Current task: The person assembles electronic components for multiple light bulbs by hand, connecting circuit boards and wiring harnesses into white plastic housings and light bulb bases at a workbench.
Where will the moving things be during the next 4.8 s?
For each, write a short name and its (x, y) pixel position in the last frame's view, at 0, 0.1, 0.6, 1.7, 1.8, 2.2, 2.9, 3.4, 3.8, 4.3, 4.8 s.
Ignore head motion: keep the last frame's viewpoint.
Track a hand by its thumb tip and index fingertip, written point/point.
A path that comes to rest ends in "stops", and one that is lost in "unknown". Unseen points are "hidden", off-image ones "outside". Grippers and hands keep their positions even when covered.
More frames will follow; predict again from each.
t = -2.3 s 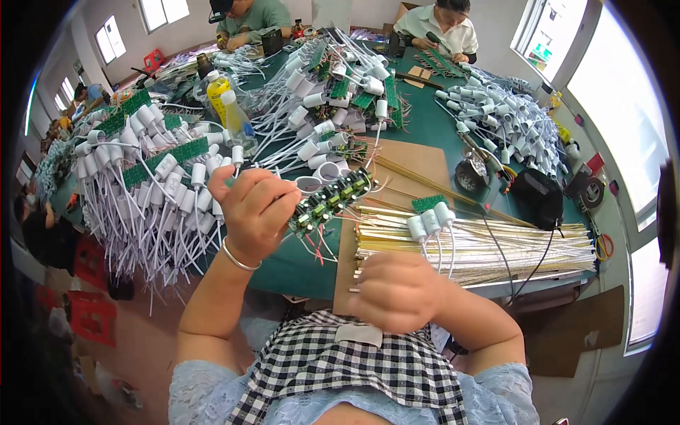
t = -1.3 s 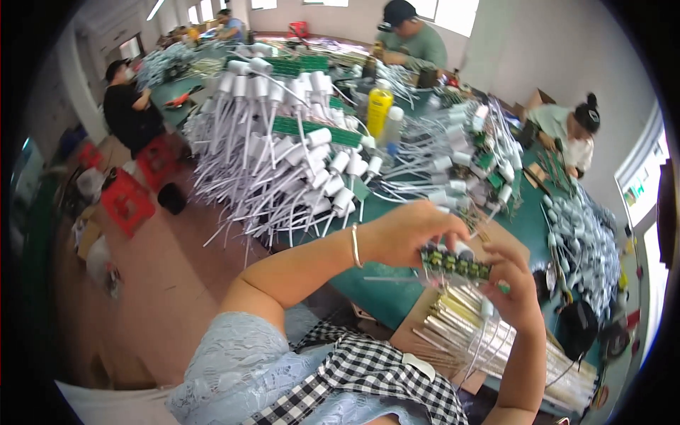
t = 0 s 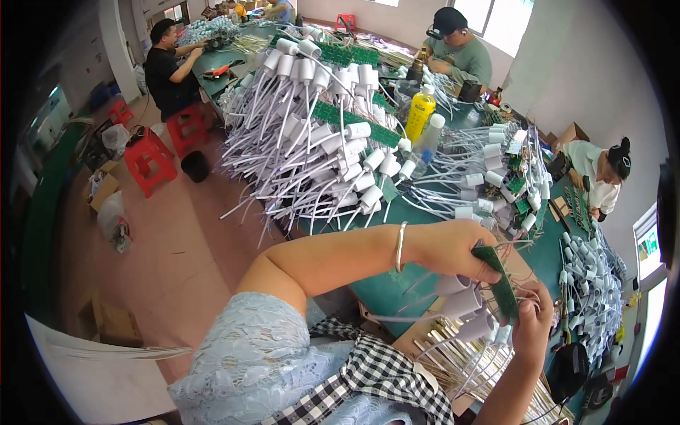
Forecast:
green circuit board strip with five white wired housings: (483, 291) (485, 292) (454, 255) (446, 235) (444, 234) (441, 237) (440, 243) (437, 246) (437, 263) (431, 267) (430, 266)
left hand: (490, 284)/(491, 276) (491, 282)/(499, 275) (467, 241)/(469, 236) (457, 217)/(466, 211) (454, 217)/(463, 210) (453, 219)/(462, 210) (452, 223)/(459, 217) (450, 228)/(456, 217) (452, 246)/(466, 232) (452, 253)/(469, 234) (455, 246)/(467, 232)
right hand: (525, 303)/(518, 294) (516, 299)/(519, 283) (559, 293)/(554, 289) (463, 220)/(462, 218) (460, 219)/(461, 218) (463, 223)/(465, 216) (455, 227)/(454, 222) (449, 230)/(452, 234) (445, 252)/(444, 242) (436, 258)/(441, 248) (436, 252)/(444, 252)

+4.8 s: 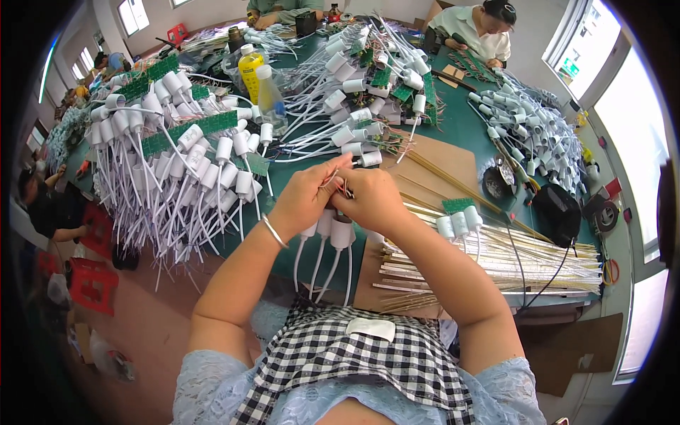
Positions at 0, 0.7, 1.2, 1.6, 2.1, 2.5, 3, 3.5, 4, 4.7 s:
green circuit board strip with five white wired housings: (335, 212) (373, 165) (360, 184) (369, 205) (357, 208) (354, 208) (360, 204) (355, 171) (358, 156) (358, 156)
short green circuit board with three white wired housings: (459, 217) (459, 217) (459, 217) (459, 217) (459, 217) (459, 217) (459, 217) (459, 217) (459, 217) (449, 207)
left hand: (343, 179)/(350, 156) (369, 124)/(368, 97) (364, 232)/(381, 193) (358, 194)/(378, 175) (348, 180)/(364, 188) (343, 176)/(357, 182) (342, 179)/(362, 174) (345, 146)/(363, 140) (322, 143)/(354, 116) (434, 228)/(434, 213)
right hand: (333, 195)/(341, 190) (387, 137)/(385, 142) (375, 166)/(378, 147) (400, 222)/(398, 190) (397, 252)/(405, 198) (400, 247)/(404, 211) (402, 240)/(406, 216) (432, 205)/(433, 208) (490, 240)/(492, 237) (460, 234)/(471, 219)

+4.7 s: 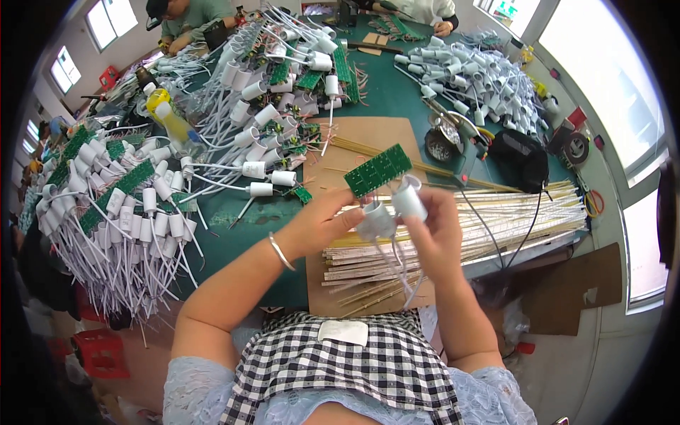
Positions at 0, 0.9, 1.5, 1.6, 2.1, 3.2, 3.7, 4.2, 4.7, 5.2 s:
short green circuit board with three white wired housings: (385, 191) (322, 282) (318, 297) (321, 302) (332, 301) (328, 305) (328, 308) (327, 293) (286, 215) (262, 194)
left hand: (369, 222)/(370, 203) (313, 278)/(314, 272) (314, 295)/(318, 304) (313, 293)/(321, 300) (308, 296)/(309, 303) (309, 313)/(308, 322) (305, 313)/(299, 317) (311, 297)/(322, 291) (278, 223)/(277, 201) (246, 156)/(254, 146)
right hand: (403, 219)/(413, 199) (328, 313)/(303, 247) (323, 323)/(318, 292) (326, 328)/(323, 302) (359, 320)/(356, 312) (361, 311)/(329, 299) (345, 307)/(335, 302) (354, 306)/(348, 299) (315, 211)/(303, 179) (255, 165)/(246, 159)

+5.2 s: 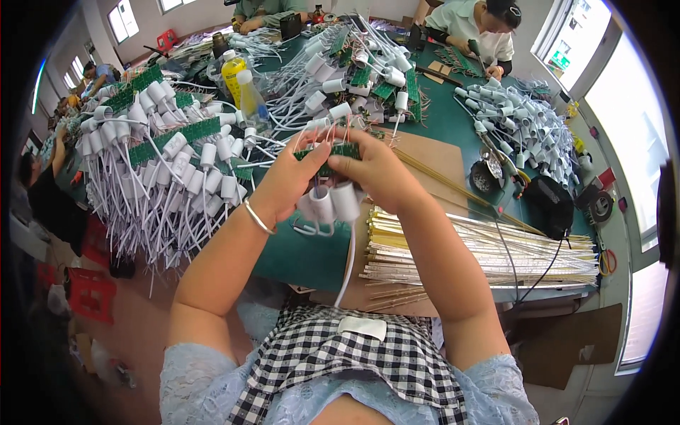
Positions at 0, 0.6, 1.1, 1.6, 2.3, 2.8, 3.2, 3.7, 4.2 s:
short green circuit board with three white wired housings: (329, 178) (335, 181) (342, 172) (345, 179) (350, 125) (336, 128) (340, 143) stops
long green circuit board strip with white wired housings: hidden hidden hidden hidden hidden (310, 19) (323, 54) (332, 231) (322, 268)
left hand: (324, 139)/(329, 134) (328, 141)/(341, 143) (342, 139)/(349, 144) (343, 150)/(345, 156) (350, 108)/(346, 79) (301, 4)/(292, 2) (308, 109)/(323, 85) (321, 225)/(326, 185) (311, 269)/(308, 273)
right hand: (330, 150)/(321, 143) (330, 154)/(344, 151) (337, 153)/(338, 148) (341, 163)/(346, 161) (355, 134)/(374, 119) (351, 136)/(357, 122) (386, 48)/(332, 53) (333, 261)/(327, 212) (357, 290)/(323, 264)

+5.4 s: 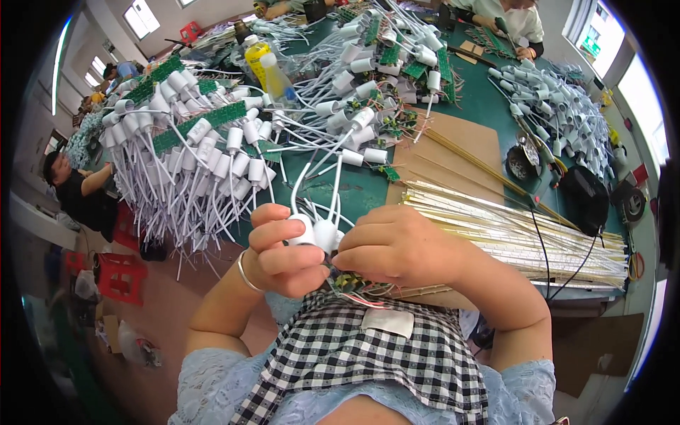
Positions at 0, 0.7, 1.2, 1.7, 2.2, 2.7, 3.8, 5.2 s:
long green circuit board strip with white wired housings: (335, 260) (338, 267) (340, 254) (329, 256) (345, 250) (336, 256) (347, 256) (390, 169)
left hand: (324, 258)/(321, 273) (306, 268)/(296, 273) (307, 252)/(312, 253) (307, 250)/(312, 252) (310, 248)/(316, 249) (305, 252)/(308, 254) (316, 255)/(313, 262) (364, 131)/(370, 124)
right hand: (364, 276)/(348, 262) (383, 313)/(355, 272) (395, 321)/(392, 314) (366, 278)/(350, 252) (389, 306)/(382, 301) (377, 281)/(373, 254) (404, 298)/(404, 288) (431, 162)/(426, 156)

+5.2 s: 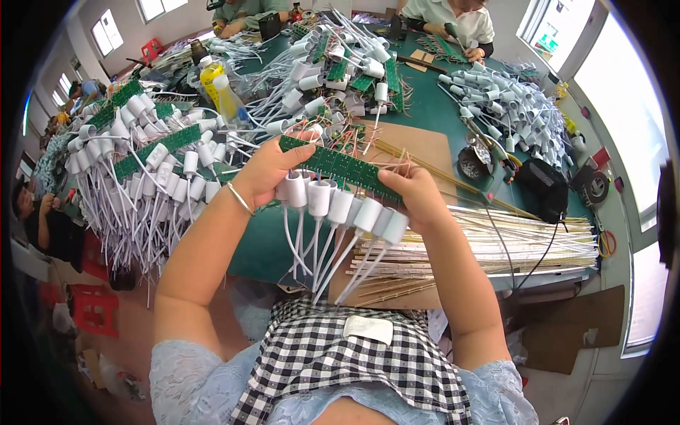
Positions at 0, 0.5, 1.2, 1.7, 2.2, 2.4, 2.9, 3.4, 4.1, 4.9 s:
long green circuit board strip with white wired housings: (340, 183) (324, 178) (324, 182) (322, 183) (324, 187) (316, 188) (320, 196) (317, 198) (318, 201) (307, 203)
left hand: (312, 148)/(319, 141) (308, 156)/(320, 129) (312, 163)/(324, 149) (319, 169)/(324, 157) (319, 172)/(319, 161) (316, 171)/(321, 161) (307, 172)/(318, 168) (313, 176)/(316, 171) (311, 174)/(316, 174) (303, 178)/(312, 178)
right hand: (379, 173)/(375, 167) (380, 167)/(397, 143) (352, 163)/(351, 161) (336, 167)/(335, 163) (333, 167)/(342, 162) (330, 166)/(334, 160) (325, 167)/(320, 171) (313, 187)/(319, 185) (314, 186)/(319, 179) (309, 187)/(315, 184)

